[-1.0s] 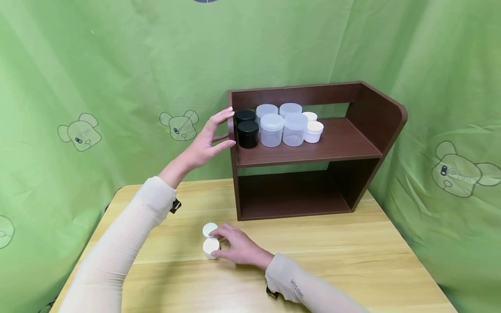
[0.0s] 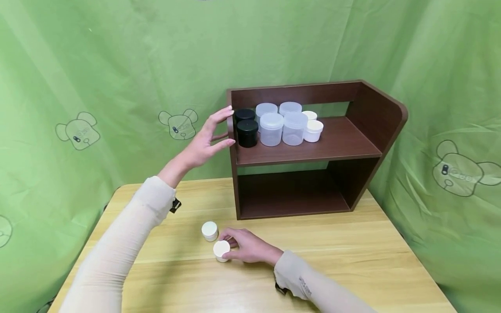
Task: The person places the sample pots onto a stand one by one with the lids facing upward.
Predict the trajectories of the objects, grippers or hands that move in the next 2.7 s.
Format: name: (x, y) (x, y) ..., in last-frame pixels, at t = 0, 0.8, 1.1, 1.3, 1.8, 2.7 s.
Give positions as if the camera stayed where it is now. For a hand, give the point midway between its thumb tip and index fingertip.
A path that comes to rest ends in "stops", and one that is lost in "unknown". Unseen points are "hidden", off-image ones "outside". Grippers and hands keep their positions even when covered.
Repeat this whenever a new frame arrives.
small white sample pot: (222, 251) (225, 235) (229, 224) (233, 214) (245, 197) (285, 155)
right hand: (233, 249) (237, 233) (241, 222) (245, 212) (256, 194) (298, 152)

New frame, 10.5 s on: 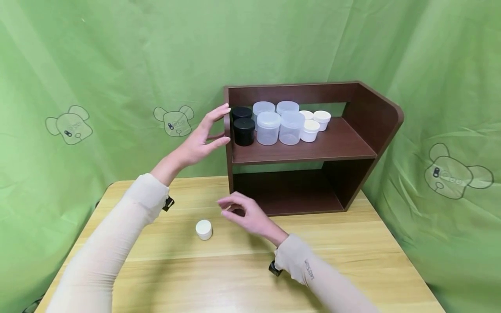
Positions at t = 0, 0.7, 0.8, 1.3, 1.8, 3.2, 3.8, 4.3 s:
small white sample pot: (204, 230) (204, 230) (204, 229) (207, 231) (210, 229) (253, 180) (273, 162) (291, 148)
right hand: (233, 207) (216, 223) (214, 224) (216, 230) (220, 227) (263, 177) (284, 159) (302, 145)

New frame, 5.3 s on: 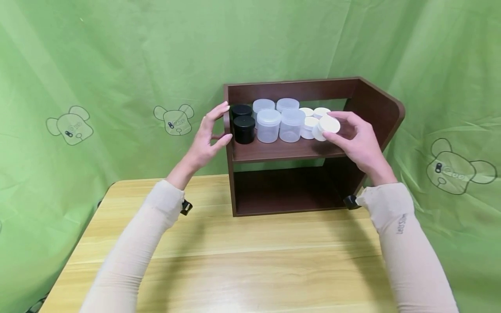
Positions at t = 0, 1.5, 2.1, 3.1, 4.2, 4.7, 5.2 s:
small white sample pot: (326, 128) (334, 120) (332, 123) (329, 126) stops
right hand: (337, 125) (344, 116) (341, 120) (338, 122) stops

